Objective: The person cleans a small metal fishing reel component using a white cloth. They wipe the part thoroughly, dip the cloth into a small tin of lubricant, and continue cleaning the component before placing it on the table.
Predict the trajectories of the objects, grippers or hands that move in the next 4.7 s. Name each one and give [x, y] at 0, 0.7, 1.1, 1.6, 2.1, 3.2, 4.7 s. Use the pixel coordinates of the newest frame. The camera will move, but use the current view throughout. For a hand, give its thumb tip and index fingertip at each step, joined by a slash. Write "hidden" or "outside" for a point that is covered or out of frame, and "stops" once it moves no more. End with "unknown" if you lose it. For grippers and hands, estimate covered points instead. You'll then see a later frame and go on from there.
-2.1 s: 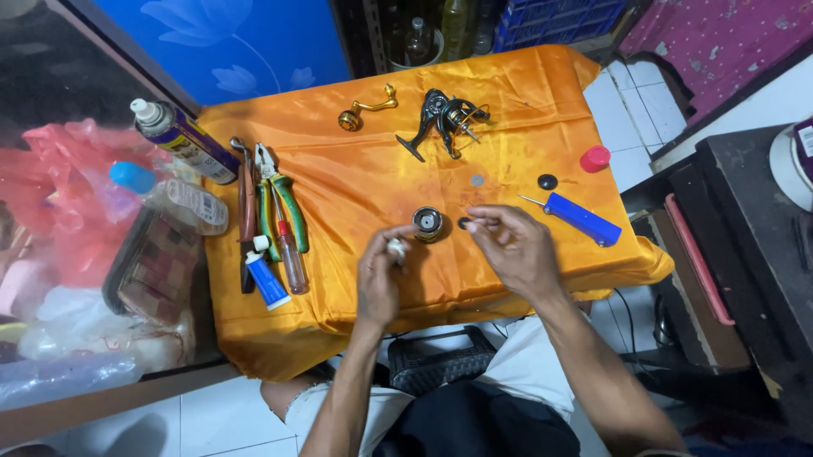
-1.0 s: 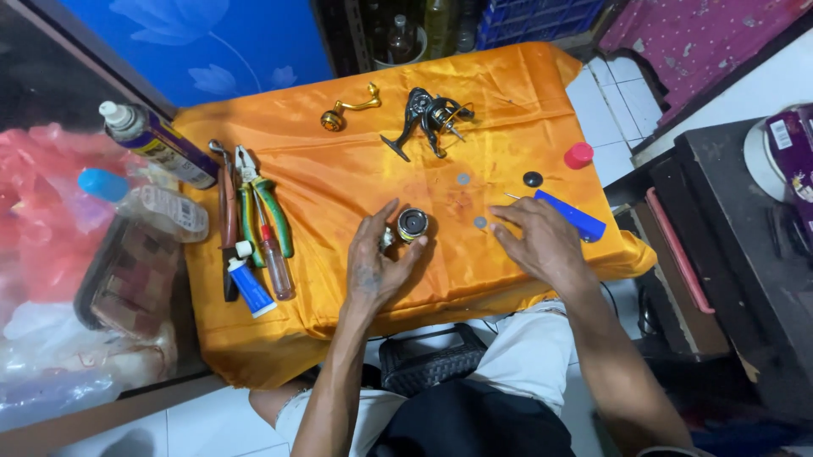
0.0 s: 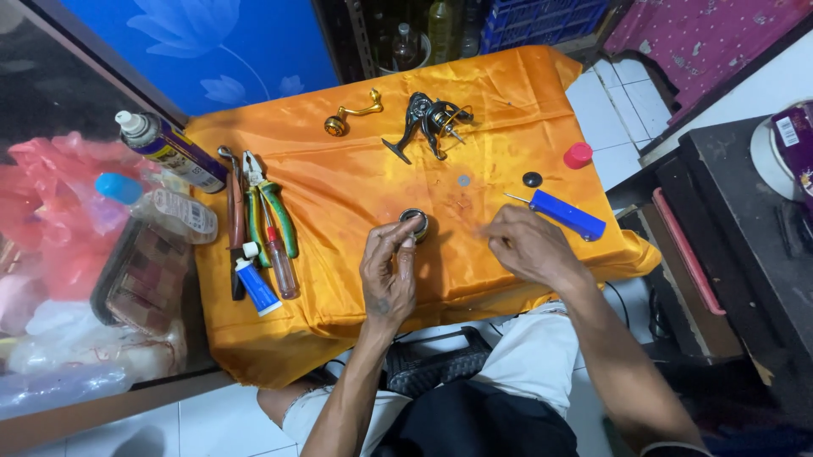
small white cloth: [412, 245] [440, 252] [434, 250] [446, 242] [442, 255] hidden hidden
small silver washer: [468, 235] [448, 252] [449, 246] [448, 244] hidden [435, 216] [416, 236]
left hand: [406, 239]/[418, 218] [442, 252]/[445, 225] [444, 248]/[439, 227] [434, 243]/[436, 221] [431, 248]/[435, 228] [417, 245]/[396, 200] [424, 250]/[411, 226]
right hand: [493, 246]/[490, 245] [448, 253]/[446, 241] [450, 247]/[443, 228] [455, 250]/[448, 240] [443, 247]/[441, 231] [436, 222]/[436, 213] [427, 254]/[416, 240]

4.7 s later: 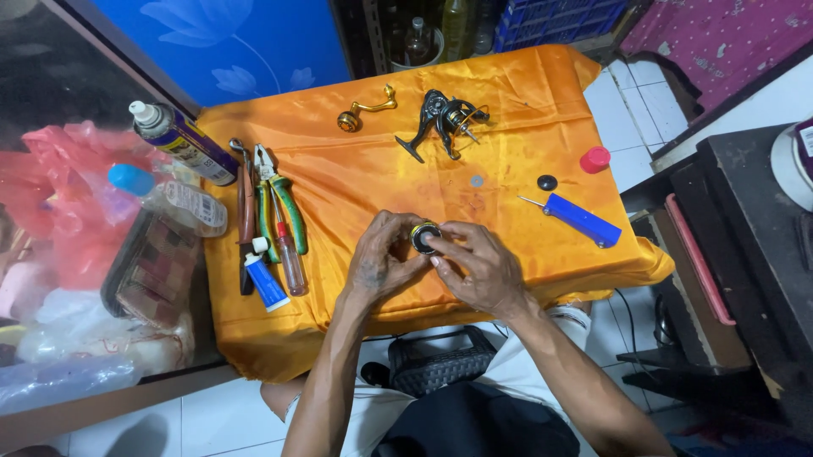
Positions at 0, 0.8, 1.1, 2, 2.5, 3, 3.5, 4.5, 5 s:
small silver washer: [478, 182] [476, 185] [472, 187] [438, 236] [426, 236] hidden hidden [428, 235] [425, 233]
right hand: [438, 257]/[428, 241] [479, 188]/[481, 181] [472, 188]/[474, 180] [439, 237]/[437, 233] [438, 233]/[434, 235] [436, 235]/[436, 239] [435, 237]/[428, 236] [442, 259]/[431, 243] [499, 213]/[497, 194]

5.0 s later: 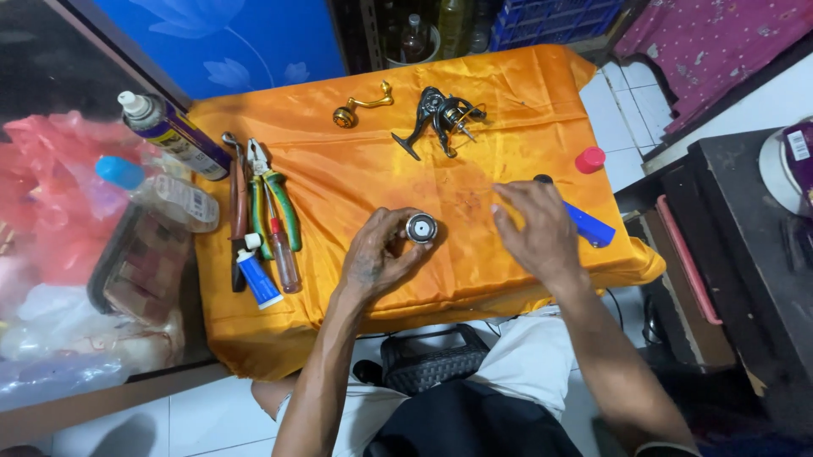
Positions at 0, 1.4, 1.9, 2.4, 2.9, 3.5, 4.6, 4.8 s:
left hand: [428, 247]/[420, 217] [430, 244]/[408, 203] [428, 239]/[406, 220] [429, 237]/[411, 214] [416, 233]/[409, 212] [414, 236]/[418, 229] [406, 238]/[407, 235] [400, 236]/[408, 231]
right hand: [496, 209]/[494, 190] [431, 215]/[423, 209] [424, 221]/[417, 215] [432, 230]/[421, 220] [431, 233]/[423, 223] stops

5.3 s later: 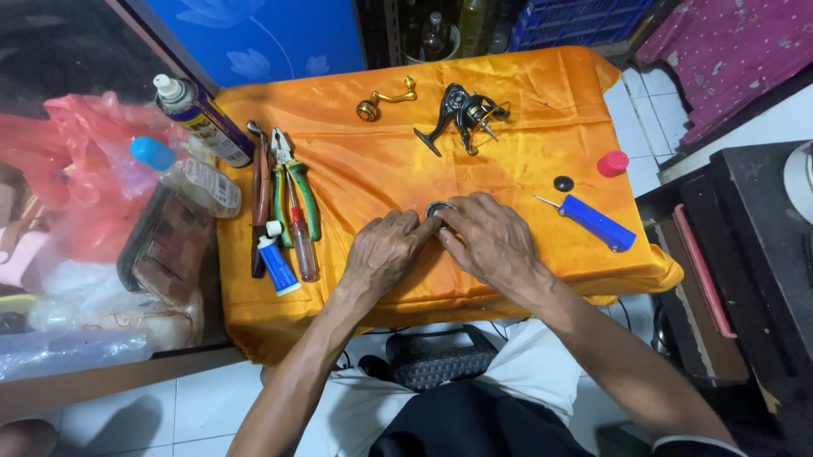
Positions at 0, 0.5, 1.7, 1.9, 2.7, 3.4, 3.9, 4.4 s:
left hand: [421, 229]/[435, 222] [413, 232]/[435, 226] [441, 236]/[431, 205] [440, 235]/[432, 205] [446, 240]/[444, 188] [456, 236]/[436, 211] [452, 241]/[437, 212] [448, 240]/[443, 211]
right hand: [439, 231]/[437, 213] [444, 232]/[441, 217] [448, 231]/[444, 224] [452, 232]/[444, 222] stops

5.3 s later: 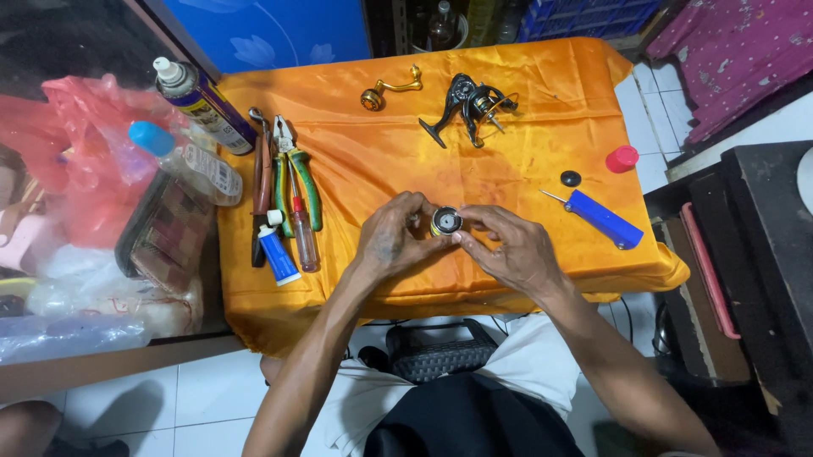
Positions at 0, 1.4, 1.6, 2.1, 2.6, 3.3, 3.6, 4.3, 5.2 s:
left hand: [457, 242]/[436, 220] [441, 233]/[448, 224] stops
right hand: [461, 235]/[458, 217] [462, 236]/[462, 212] [464, 234]/[460, 218] [460, 241]/[455, 220] [451, 252]/[451, 219] [461, 239]/[449, 216] [462, 234]/[451, 219] [471, 238]/[451, 219] [456, 238]/[452, 216]

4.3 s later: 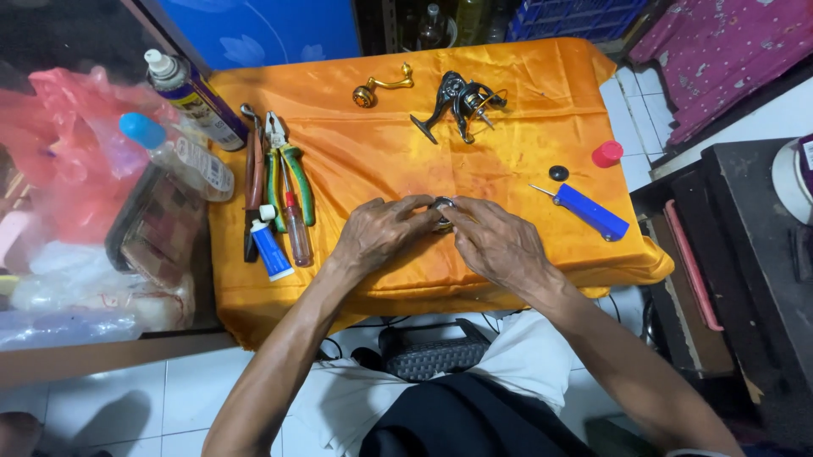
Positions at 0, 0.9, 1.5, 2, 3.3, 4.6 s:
left hand: [425, 220]/[437, 213] [432, 220]/[443, 213] [432, 220]/[441, 213] [438, 220]/[440, 213] [436, 224]/[430, 191] [442, 231]/[436, 194]

